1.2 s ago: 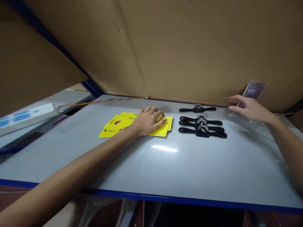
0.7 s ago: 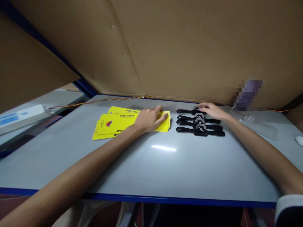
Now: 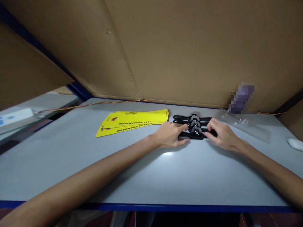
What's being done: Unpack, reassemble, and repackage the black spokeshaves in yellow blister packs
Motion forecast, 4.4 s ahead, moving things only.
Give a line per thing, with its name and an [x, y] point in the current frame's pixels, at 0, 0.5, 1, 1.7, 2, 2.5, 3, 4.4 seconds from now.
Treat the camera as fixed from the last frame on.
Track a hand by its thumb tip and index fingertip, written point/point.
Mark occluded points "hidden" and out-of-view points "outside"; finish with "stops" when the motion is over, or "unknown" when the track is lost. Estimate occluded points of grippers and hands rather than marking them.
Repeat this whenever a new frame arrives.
black spokeshave: [196, 134] [193, 127] [193, 132] stops
left hand: [187, 138]/[184, 131] [188, 129]/[184, 126] [191, 135]/[185, 132] [192, 133]/[185, 132] [192, 132]/[186, 130] stops
right hand: [206, 132]/[209, 132] [198, 131]/[201, 128] [196, 131]/[198, 133] [199, 130]/[197, 134] [197, 132]/[193, 127] [194, 130]/[198, 129] [193, 131]/[199, 128] [193, 133]/[200, 129]

